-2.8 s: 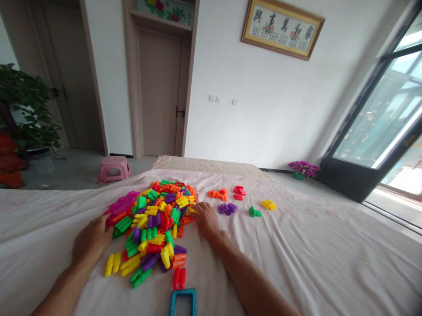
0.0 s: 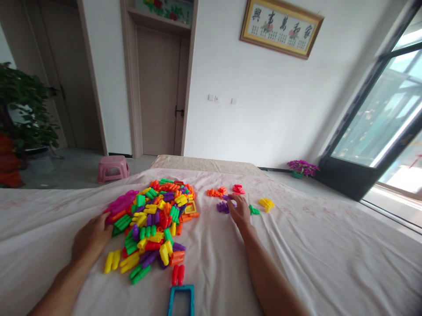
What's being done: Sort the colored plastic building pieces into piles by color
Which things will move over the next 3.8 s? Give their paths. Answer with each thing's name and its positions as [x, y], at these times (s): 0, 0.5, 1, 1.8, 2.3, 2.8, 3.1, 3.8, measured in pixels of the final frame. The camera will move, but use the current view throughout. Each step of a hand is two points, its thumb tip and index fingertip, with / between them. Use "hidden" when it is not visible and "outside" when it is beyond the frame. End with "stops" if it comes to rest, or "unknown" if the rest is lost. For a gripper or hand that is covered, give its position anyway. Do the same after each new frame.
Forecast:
purple building piece: [226, 197] [226, 204] [230, 205] stops
orange building piece: [194, 215] [194, 215] [194, 215] [199, 211] [223, 194] hidden hidden hidden
orange building piece: [187, 219] [187, 219] [187, 219] [187, 219] [187, 219] [187, 219] [187, 219] [197, 210]
right hand: [228, 200]/[227, 197] [226, 203]/[223, 202] [207, 206]/[203, 202] [199, 213]/[199, 213] [227, 195]/[227, 194] [217, 201]/[212, 200] [191, 220]/[188, 215] [199, 216]/[196, 209]

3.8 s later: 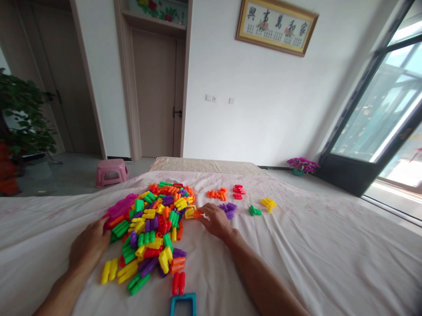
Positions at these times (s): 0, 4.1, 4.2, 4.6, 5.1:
yellow and red square frame: [190, 212] [190, 212] [190, 212] [191, 214] [195, 224]
right hand: [200, 219]/[196, 212] [220, 192]/[221, 189] [222, 193]/[220, 191] [196, 211]/[193, 209] [197, 229]/[195, 226]

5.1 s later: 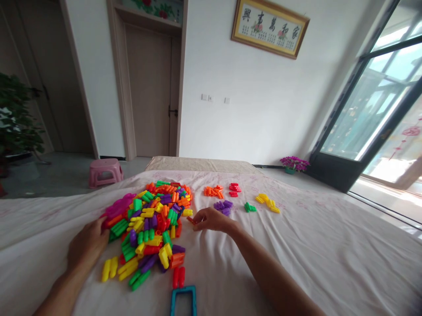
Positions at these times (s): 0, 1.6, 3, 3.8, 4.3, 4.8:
yellow and red square frame: [193, 221] [197, 232] stops
yellow building piece: [187, 212] [261, 201] hidden hidden hidden hidden
yellow building piece: hidden hidden hidden hidden [222, 190] [265, 202]
right hand: [195, 226]/[193, 223] [251, 203]/[248, 198] [214, 196]/[211, 190] [188, 207]/[185, 202] [227, 193]/[224, 194] [264, 203]/[262, 200]

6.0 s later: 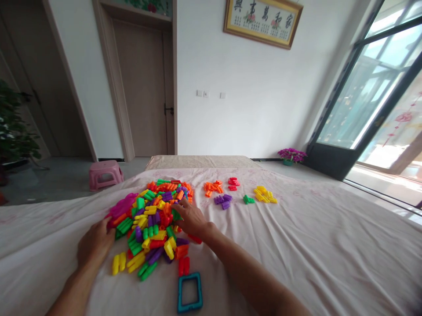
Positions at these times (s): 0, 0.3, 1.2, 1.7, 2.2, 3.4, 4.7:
green building piece: [176, 214] [201, 202] [250, 202] stops
yellow building piece: hidden [177, 227] [177, 227] [177, 227] [177, 227] [177, 227] [259, 193]
right hand: [177, 222]/[171, 208] [200, 209]/[198, 195] [247, 204]/[253, 195] [195, 224]/[190, 219] [183, 227]/[180, 225] [185, 224]/[182, 220] [253, 196]/[254, 190]

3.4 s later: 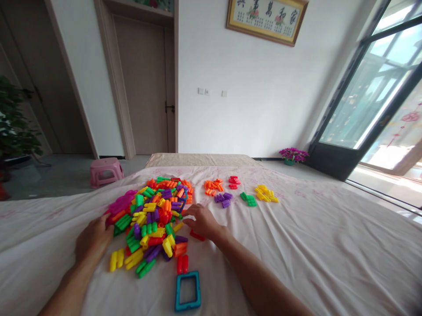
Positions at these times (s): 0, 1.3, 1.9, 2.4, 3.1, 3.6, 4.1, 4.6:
yellow building piece: [178, 226] [260, 192] hidden hidden hidden hidden hidden hidden
orange building piece: hidden hidden [185, 212] [187, 210] [199, 200] [213, 192] [211, 193] hidden
right hand: [185, 222]/[181, 218] [255, 194]/[255, 189] [194, 215]/[190, 213] [188, 212]/[187, 209] [204, 202]/[202, 201] [214, 194]/[211, 190] [185, 226]/[184, 224] [188, 238]/[179, 237]

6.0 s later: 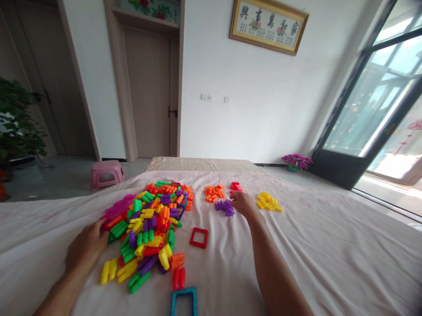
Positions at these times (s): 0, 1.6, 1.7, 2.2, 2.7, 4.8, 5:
orange building piece: [177, 261] [219, 195] [217, 195] hidden hidden hidden hidden
red building piece: hidden hidden hidden hidden [177, 217] [237, 189] [237, 188]
right hand: [234, 203]/[230, 199] [219, 197]/[219, 195] [220, 197]/[219, 191] [182, 235]/[176, 225] [175, 220]/[175, 220] [240, 190]/[241, 189] [239, 191]/[241, 188]

